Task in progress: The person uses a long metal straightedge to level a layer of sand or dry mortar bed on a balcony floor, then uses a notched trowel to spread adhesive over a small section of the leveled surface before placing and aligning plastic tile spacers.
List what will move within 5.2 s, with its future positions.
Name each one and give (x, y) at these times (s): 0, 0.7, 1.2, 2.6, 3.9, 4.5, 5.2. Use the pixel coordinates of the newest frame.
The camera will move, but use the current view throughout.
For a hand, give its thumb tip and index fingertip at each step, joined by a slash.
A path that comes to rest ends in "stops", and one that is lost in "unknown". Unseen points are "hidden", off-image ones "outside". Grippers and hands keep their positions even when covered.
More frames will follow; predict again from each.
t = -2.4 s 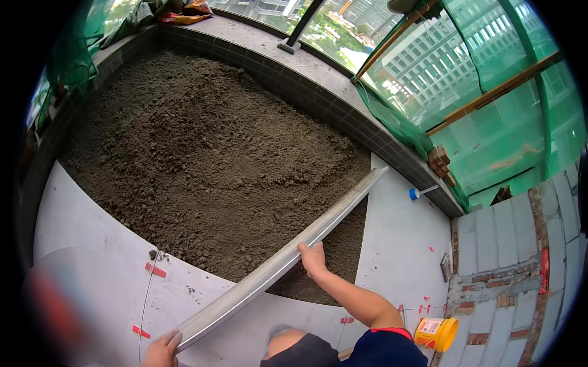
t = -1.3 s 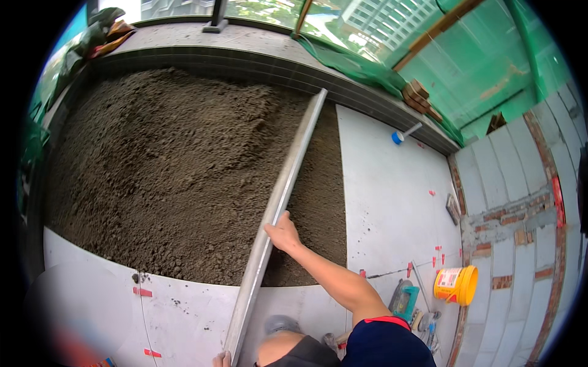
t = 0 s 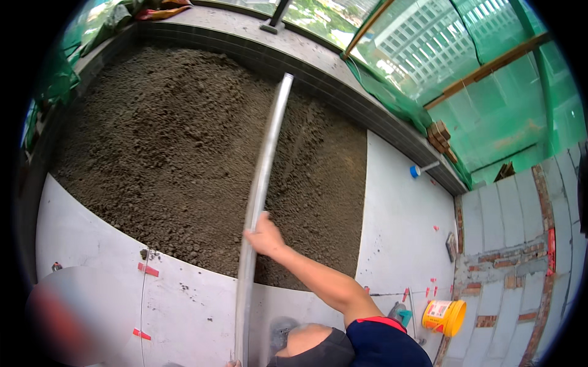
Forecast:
long metal straightedge: (254, 211) (306, 223) (317, 220) (257, 216) (307, 280) (211, 215) (167, 246)
left hand: outside/(237, 360) (251, 364)/(248, 345) (247, 353)/(246, 335) (232, 365)/(226, 346) outside/(234, 356) outside/(216, 356) (118, 363)/(113, 347)
right hand: (250, 228)/(268, 214) (302, 220)/(319, 213) (314, 215)/(329, 212) (256, 204)/(273, 192) (325, 255)/(335, 249) (208, 212)/(223, 199) (173, 231)/(176, 231)

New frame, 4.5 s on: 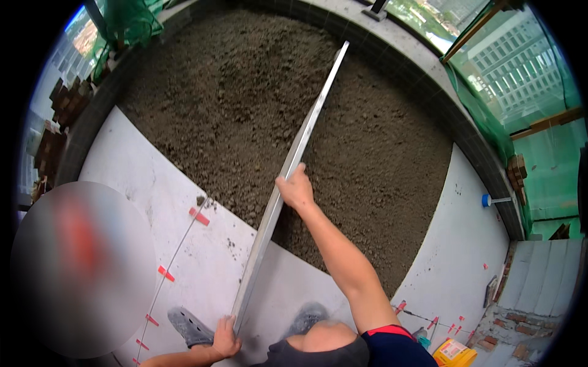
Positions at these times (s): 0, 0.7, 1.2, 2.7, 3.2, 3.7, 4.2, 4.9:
long metal straightedge: (284, 181) (229, 199) (211, 211) (178, 198) (191, 178) (208, 185) (186, 175) (188, 190)
left hand: (238, 338)/(233, 317) (128, 290)/(131, 276) (128, 284)/(129, 274) (129, 312)/(125, 302) (141, 316)/(135, 307) (146, 304)/(140, 292) (140, 324)/(136, 318) (145, 320)/(139, 310)
right hand: (282, 177)/(301, 169) (241, 186)/(244, 187) (221, 201)/(230, 203) (176, 180)/(183, 184) (177, 174)/(186, 179) (225, 157)/(229, 162) (159, 183)/(171, 185) (184, 170)/(190, 176)

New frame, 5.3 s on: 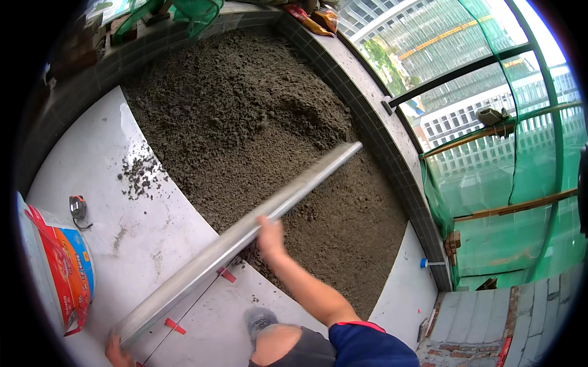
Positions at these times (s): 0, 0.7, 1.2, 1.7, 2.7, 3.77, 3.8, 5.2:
long metal straightedge: (244, 231) (193, 218) (273, 201) (187, 218) (208, 222) (273, 192) (273, 195) (284, 204)
left hand: (125, 347)/(117, 336) (129, 366)/(119, 356) (158, 302)/(152, 286) (119, 362)/(112, 352) (119, 355)/(113, 346) (164, 312)/(157, 306) (163, 310)/(156, 304) (153, 280)/(148, 264)
right hand: (257, 217)/(259, 217) (182, 224)/(198, 213) (302, 177)/(303, 179) (177, 229)/(194, 215) (208, 223)/(222, 214) (290, 170)/(302, 173) (291, 171)/(302, 174) (310, 182)/(316, 187)

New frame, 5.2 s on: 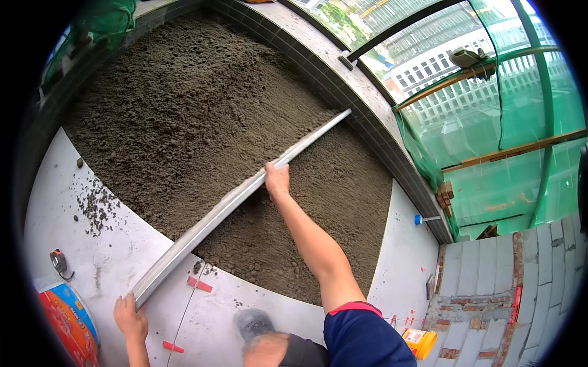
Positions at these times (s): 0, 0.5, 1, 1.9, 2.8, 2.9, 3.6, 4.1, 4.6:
long metal straightedge: (241, 194) (190, 197) (199, 183) (249, 239) (277, 245) (275, 253) (359, 245) (445, 292) (368, 303)
left hand: (139, 308)/(129, 294) (138, 348)/(128, 339) (129, 309)/(120, 301) (129, 332)/(120, 319) (118, 282)/(121, 265) (114, 277)/(118, 259) (258, 299)/(257, 275) unknown
right hand: (267, 162)/(275, 165) (203, 168)/(219, 162) (231, 138)/(245, 141) (264, 217)/(274, 216) (301, 233)/(300, 236) (300, 244)/(300, 246) (402, 220)/(402, 212) (427, 301)/(433, 297) (352, 323)/(357, 321)

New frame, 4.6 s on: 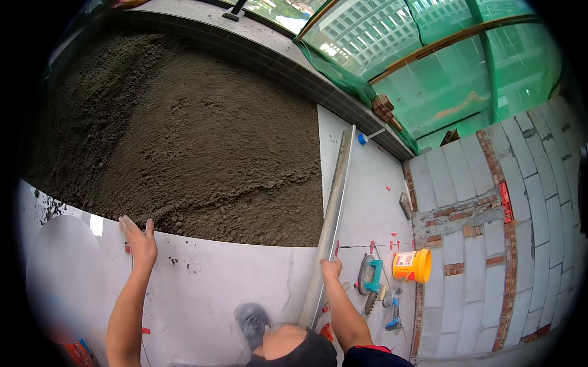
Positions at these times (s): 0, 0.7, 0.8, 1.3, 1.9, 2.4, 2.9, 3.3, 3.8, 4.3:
long metal straightedge: (330, 234) (304, 213) (297, 209) (245, 206) (189, 209) (179, 227) (231, 199) (256, 196) (259, 197) (272, 190)
right hand: (321, 260)/(327, 257) (306, 230)/(308, 226) (300, 235)/(303, 228) (262, 254)/(264, 244) (255, 287)/(255, 273) (269, 308)/(265, 293) (285, 286)/(285, 275) (294, 283)/(295, 278) (286, 277)/(286, 270) (292, 271)/(292, 264)

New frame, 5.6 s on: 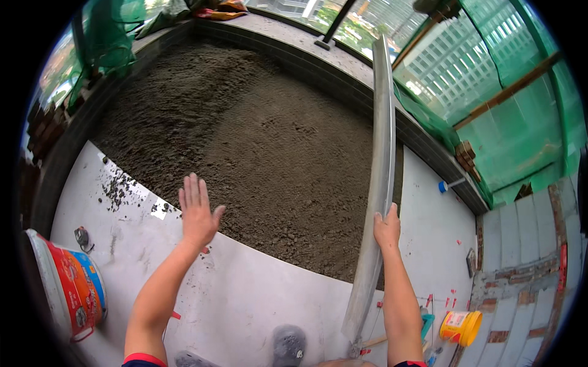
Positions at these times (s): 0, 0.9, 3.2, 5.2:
long metal straightedge: (380, 193) (87, 190) (110, 163) (110, 163)
left hand: (219, 208)/(199, 182) (92, 218)/(88, 193) unknown
right hand: (375, 212)/(385, 202) (292, 317)/(292, 310) (252, 309)/(246, 308) (323, 318)/(318, 318)

